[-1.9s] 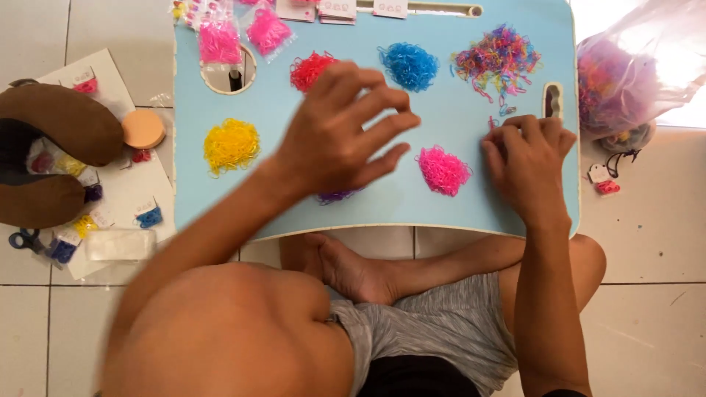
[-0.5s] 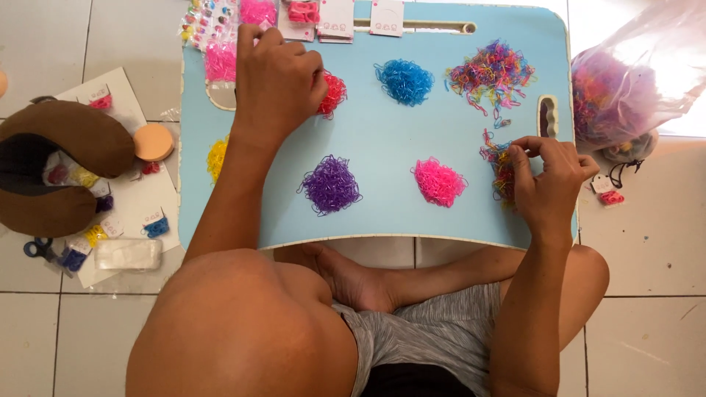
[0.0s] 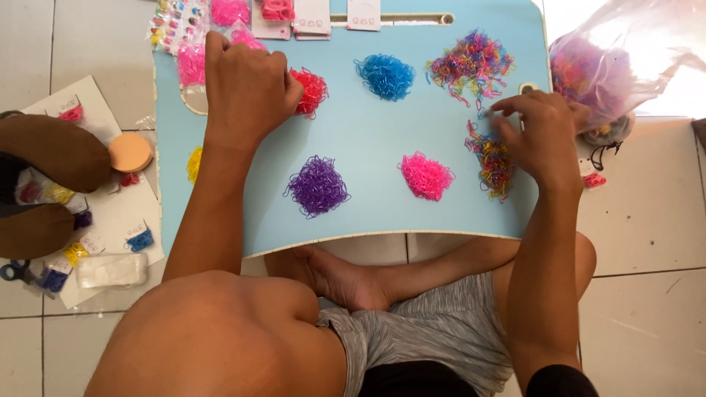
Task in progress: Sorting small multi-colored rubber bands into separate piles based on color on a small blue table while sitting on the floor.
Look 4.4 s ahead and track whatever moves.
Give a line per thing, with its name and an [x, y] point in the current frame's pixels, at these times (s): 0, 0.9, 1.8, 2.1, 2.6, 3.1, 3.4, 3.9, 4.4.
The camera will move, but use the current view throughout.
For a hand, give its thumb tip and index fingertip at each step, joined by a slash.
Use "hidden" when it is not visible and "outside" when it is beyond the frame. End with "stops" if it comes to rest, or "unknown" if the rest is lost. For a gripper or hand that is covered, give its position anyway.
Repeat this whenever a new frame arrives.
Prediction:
small blue rubber band: hidden [476, 109] [404, 154] [379, 101] [364, 72] hidden hidden hidden hidden
left hand: [282, 67]/[269, 81] [299, 55]/[286, 65] [400, 157]/[400, 151] [371, 107]/[375, 106] [353, 83]/[361, 65] [360, 97]/[346, 72] [378, 106]/[346, 53] [376, 105]/[347, 57] [379, 102]/[345, 60]
right hand: [496, 120]/[496, 113] [479, 116]/[484, 105] [408, 151]/[404, 153] [425, 157]/[421, 157] [452, 173]/[458, 167] [455, 177]/[462, 172] [454, 179]/[460, 174] [462, 174]/[468, 167] [501, 89]/[498, 83]

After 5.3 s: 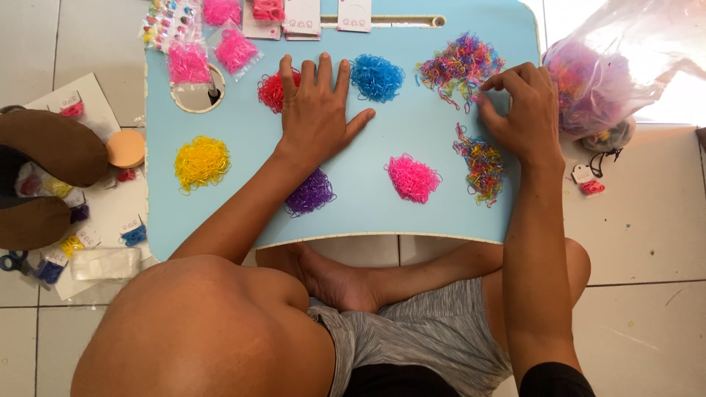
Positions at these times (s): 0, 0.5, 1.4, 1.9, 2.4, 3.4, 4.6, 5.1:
small pink rubber band: hidden hidden [482, 89] [421, 149] hidden hidden hidden hidden
right hand: [484, 97]/[489, 92] [477, 100]/[478, 94] [486, 92]/[488, 91] [428, 159]/[424, 142] [366, 170]/[392, 136] [454, 140]/[457, 126] [490, 157]/[485, 142] [488, 146]/[490, 136]

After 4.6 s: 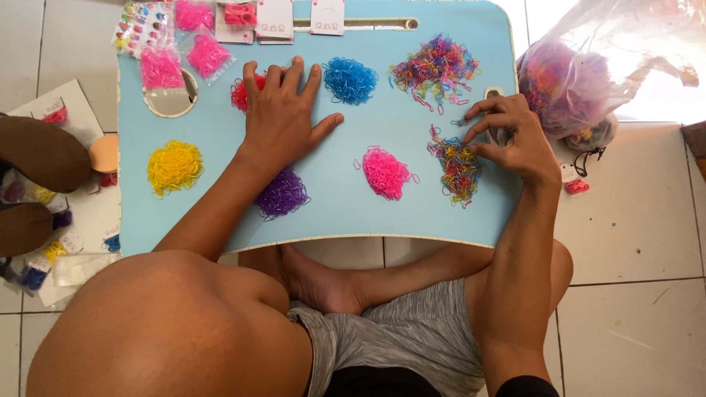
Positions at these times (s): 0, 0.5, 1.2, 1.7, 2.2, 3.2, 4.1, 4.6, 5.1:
small purple rubber band: hidden [467, 138] [328, 166] [319, 179] [294, 179] hidden hidden hidden hidden
small yellow rubber band: hidden hidden hidden hidden hidden hidden hidden [451, 195] [433, 198]
left hand: [341, 111]/[313, 65] [341, 111]/[314, 66] [328, 121]/[328, 100] [318, 183]/[314, 179] [289, 186]/[287, 184] [307, 203]/[306, 148] [303, 201]/[304, 169] [303, 199]/[302, 173] [308, 197]/[304, 164]
right hand: [472, 157]/[466, 142] [469, 147]/[471, 136] [338, 170]/[334, 170] [327, 185]/[324, 179] [481, 165]/[480, 157] [468, 217]/[472, 206] [458, 203]/[465, 197] [455, 199]/[462, 195] [438, 196]/[440, 201]

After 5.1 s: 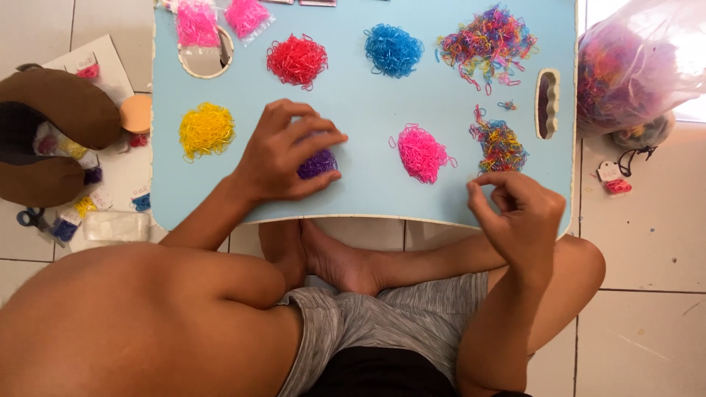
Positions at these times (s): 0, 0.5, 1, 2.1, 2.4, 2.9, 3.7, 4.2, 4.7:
small yellow rubber band: [470, 182] [393, 203] [229, 84] [225, 106] hidden hidden hidden hidden hidden
small red rubber band: hidden hidden hidden hidden [474, 138] [440, 169] [304, 49] hidden hidden
left hand: [344, 171]/[343, 137] [385, 207]/[395, 196] [227, 85]/[224, 85] [222, 109]/[221, 111] [313, 114]/[315, 100] [436, 173]/[437, 161] [289, 38]/[291, 38] [321, 38]/[318, 33] [323, 46]/[323, 34]
right hand: [476, 180]/[477, 185] [394, 200]/[397, 202] [481, 168]/[488, 157] [476, 138]/[479, 139] [478, 141]/[480, 139] [423, 174]/[433, 173] [501, 118]/[501, 106] [483, 125]/[487, 120] [442, 89]/[445, 85]

